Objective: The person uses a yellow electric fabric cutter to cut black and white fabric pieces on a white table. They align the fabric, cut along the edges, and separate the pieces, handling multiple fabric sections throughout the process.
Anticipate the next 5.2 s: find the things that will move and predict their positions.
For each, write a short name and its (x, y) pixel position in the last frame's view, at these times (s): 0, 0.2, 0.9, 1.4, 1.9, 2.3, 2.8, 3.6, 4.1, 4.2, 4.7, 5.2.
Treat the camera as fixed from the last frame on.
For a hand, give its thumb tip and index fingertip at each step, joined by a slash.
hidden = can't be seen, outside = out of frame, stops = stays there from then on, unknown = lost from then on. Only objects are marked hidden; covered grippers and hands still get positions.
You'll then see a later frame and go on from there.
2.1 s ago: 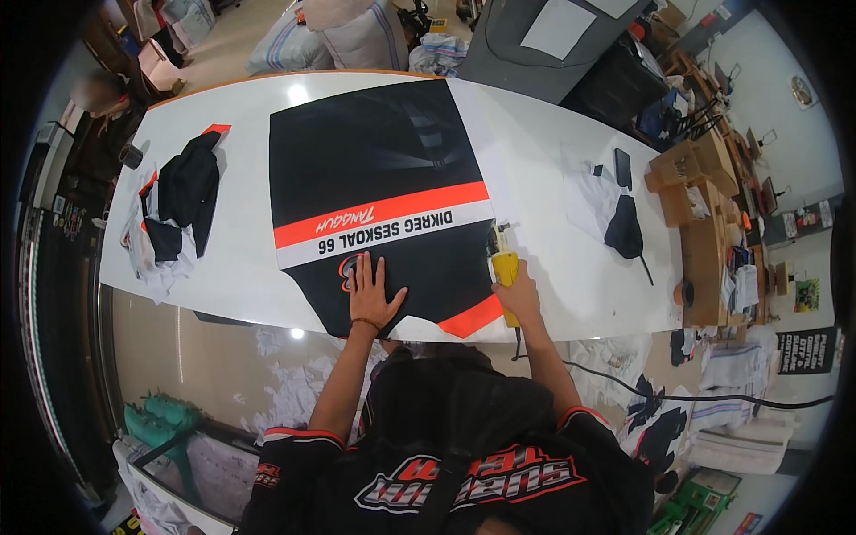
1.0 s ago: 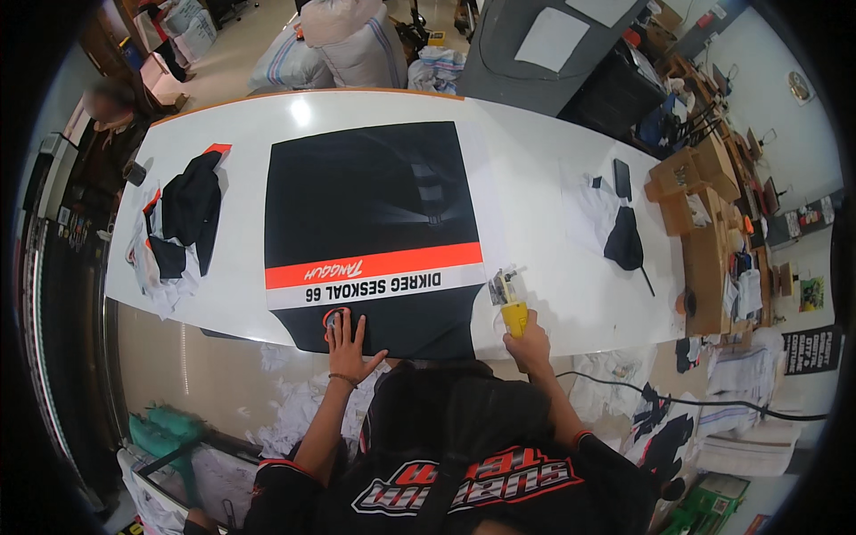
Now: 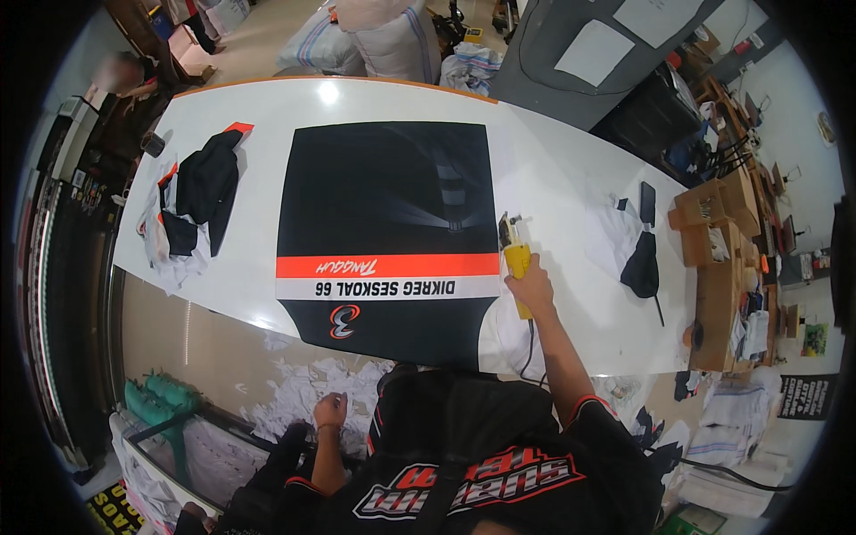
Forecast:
yellow electric fabric cutter: (516, 258) (512, 222) (500, 132) (525, 202) (548, 338) (517, 337) (518, 293) (517, 257) (514, 229) (514, 224) (513, 193) (561, 282)
left hand: (345, 394)/(340, 399) (353, 407)/(347, 409) (352, 404)/(346, 405) (327, 358)/(325, 362) (393, 303)/(377, 279) (409, 302)/(390, 272) (411, 301)/(391, 271) (411, 302)/(391, 271) (412, 304)/(391, 273) (412, 304)/(391, 273) (411, 305)/(390, 274) (403, 292)/(388, 284)
right hand: (510, 279)/(531, 262) (507, 245)/(528, 228) (493, 149)/(515, 137) (514, 219)/(533, 209) (541, 360)/(560, 344) (512, 357)/(530, 341) (512, 315)/(533, 299) (512, 280)/(532, 263) (511, 250)/(530, 235) (511, 246)/(530, 230) (509, 214)/(527, 202) (559, 300)/(560, 292)

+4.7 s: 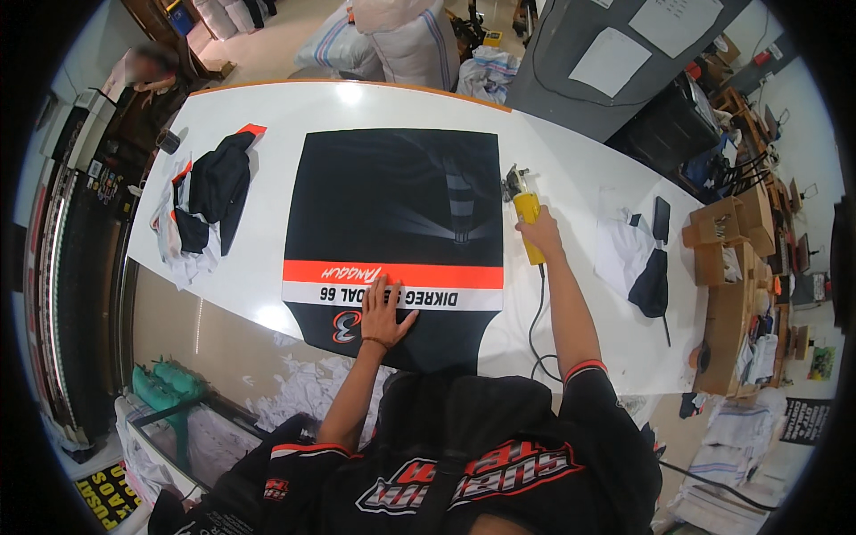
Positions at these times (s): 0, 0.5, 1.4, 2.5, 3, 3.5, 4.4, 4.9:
yellow electric fabric cutter: (524, 205) (569, 298) (566, 302) (569, 299) (573, 311) stops
black jersey panel with orange and white stripes: (396, 246) (398, 259) (230, 262) (232, 178) stops
black sleeve fabric with white margins: (639, 270) (639, 270) (639, 270) (639, 270) (632, 265) (675, 248) (635, 252) (469, 227)
left hand: (415, 313)/(396, 281) (409, 299)/(395, 290) (185, 241)/(193, 236) (290, 244)/(281, 236) (407, 246)/(406, 231) (490, 262)/(493, 226) (449, 255)/(470, 233) (383, 161)/(365, 143)
right hand: (520, 226)/(538, 214) (565, 315)/(566, 308) (565, 315)/(578, 300) (590, 288)/(592, 290) (588, 268)/(595, 269) (718, 233)/(719, 229) (818, 296)/(829, 274) (555, 94)/(566, 83)

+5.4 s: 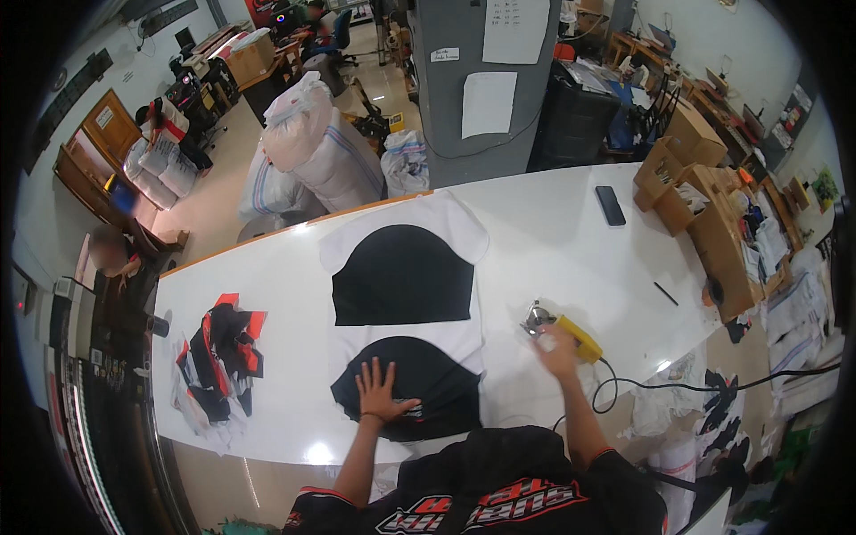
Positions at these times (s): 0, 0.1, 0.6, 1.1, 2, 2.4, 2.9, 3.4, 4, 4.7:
yellow electric fabric cutter: (568, 334) (557, 327) (561, 329) (486, 273) (611, 350) (556, 402) (552, 382) (549, 371) (548, 333) (542, 293)
black sleeve fabric with white margins: (405, 321) (393, 333) (391, 344) (389, 356) (447, 329) (443, 338) (442, 339) (442, 338) (441, 339) (449, 335)
left hand: (419, 401)/(390, 363) (392, 410)/(361, 374) unknown
right hand: (530, 342)/(542, 326) (551, 334)/(564, 319) (557, 333)/(562, 326) (485, 273)/(474, 273) (607, 367)/(608, 348) (550, 424)/(572, 387) (547, 404)/(568, 370) (545, 393)/(565, 360) (547, 355)/(563, 321) (549, 315)/(552, 278)

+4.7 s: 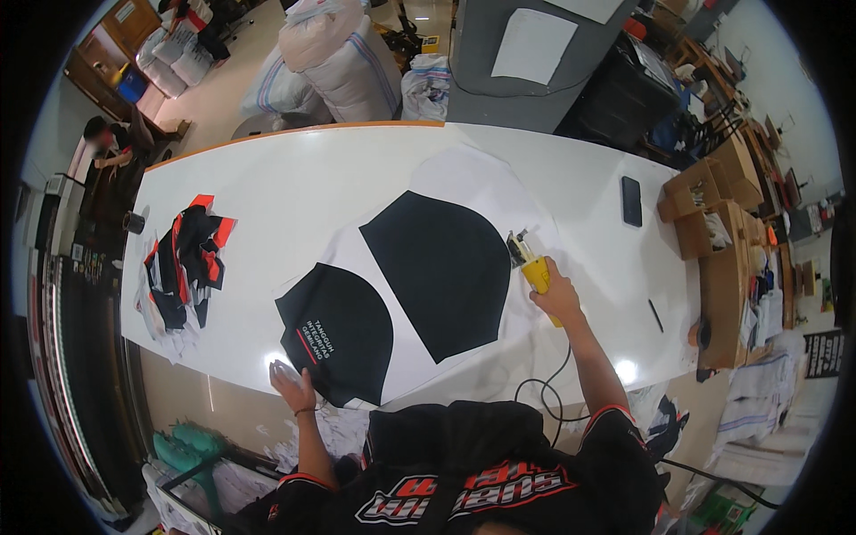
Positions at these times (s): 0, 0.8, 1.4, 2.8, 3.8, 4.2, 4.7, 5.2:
yellow electric fabric cutter: (534, 270) (505, 216) (464, 194) (569, 445) (542, 419) (527, 402) (532, 400) (521, 396)
black sleeve fabric with white margins: (417, 288) (417, 288) (417, 288) (495, 281) (473, 311) (448, 280) (422, 296) (425, 299)
left hand: (304, 371)/(275, 361) (336, 450)/(334, 453) (332, 443)/(328, 448) (546, 303)/(548, 265) (464, 236)/(457, 204) (438, 282)/(420, 242) (373, 363)/(351, 330) (368, 362)/(344, 330)
right hand: (534, 295)/(549, 257) (520, 236)/(509, 196) (482, 214)/(465, 177) (555, 453)/(563, 446) (524, 430)/(538, 424) (510, 419)/(525, 412) (517, 417)/(537, 408) (509, 413)/(532, 407)

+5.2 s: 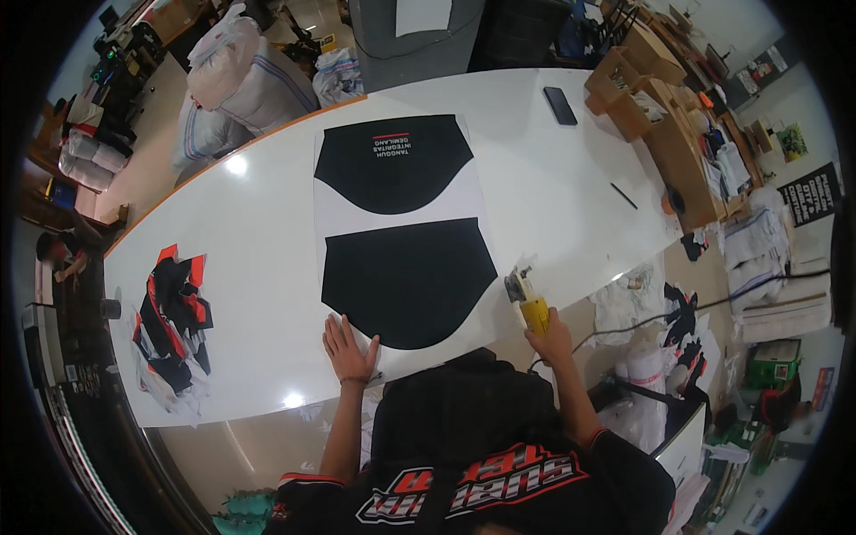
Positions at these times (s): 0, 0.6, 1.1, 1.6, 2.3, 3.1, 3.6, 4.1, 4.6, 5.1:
yellow electric fabric cutter: (532, 310) (522, 298) (515, 277) (505, 248) (506, 234) (495, 263) (483, 256) (450, 250) (411, 242) (372, 235)
black sleeve fabric with white margins: (405, 257) (403, 259) (405, 260) (404, 259) (404, 257) (373, 285) stops
left hand: (376, 338)/(342, 316) (375, 339)/(341, 317) (376, 339)/(342, 318) (377, 338)/(342, 318) (373, 341)/(335, 320) (355, 396)/(353, 394) (378, 418)/(376, 417) (399, 441)/(398, 442) (388, 440)/(389, 440) (384, 439)/(385, 439)
right hand: (528, 331)/(547, 317) (521, 321)/(539, 304) (515, 301)/(534, 283) (505, 271)/(524, 256) (508, 258)/(522, 240) (510, 280)/(507, 252) (501, 274)/(498, 245) (469, 268)/(463, 235) (431, 260)/(424, 223) (390, 250)/(386, 218)

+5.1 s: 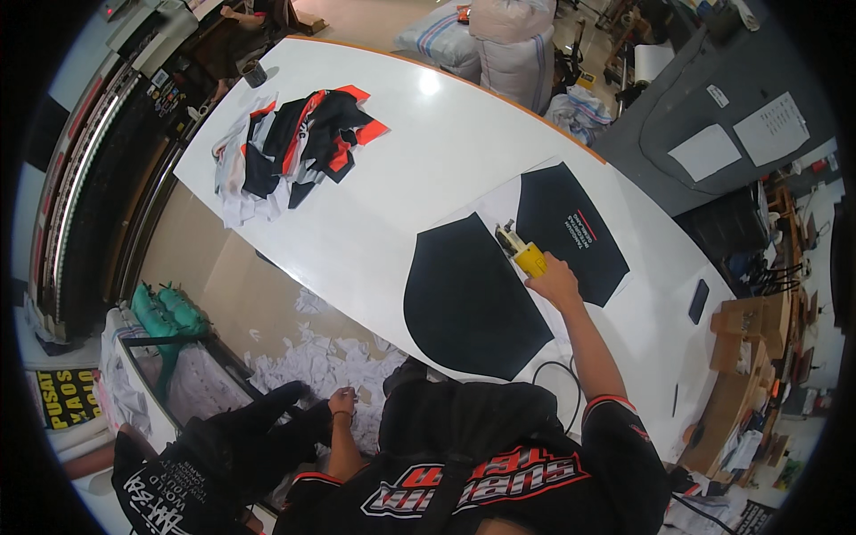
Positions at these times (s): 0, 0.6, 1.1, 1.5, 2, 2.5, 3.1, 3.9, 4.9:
yellow electric fabric cutter: (527, 258) (496, 211) (555, 234) (610, 322) (555, 372) (549, 388) (541, 391) (548, 376) (563, 338)
black sleeve fabric with white margins: (479, 288) (479, 288) (468, 294) (423, 263) (463, 279) (468, 286) hidden hidden hidden
black sleeve piece with white lettering: hidden (574, 229) (601, 261) (622, 313) stops
left hand: (352, 387)/(351, 388) (331, 339)/(333, 339) (478, 331)/(453, 286) (416, 282)/(435, 227) (491, 324)/(499, 294) (440, 305)/(429, 275) unknown
right hand: (529, 282)/(546, 258) (497, 235)/(512, 215) (549, 255)/(563, 240) (598, 342)/(610, 334) (546, 393)/(566, 385) (538, 404)/(558, 399) (531, 409)/(553, 401) (538, 393)/(560, 385) (554, 356)/(571, 351)

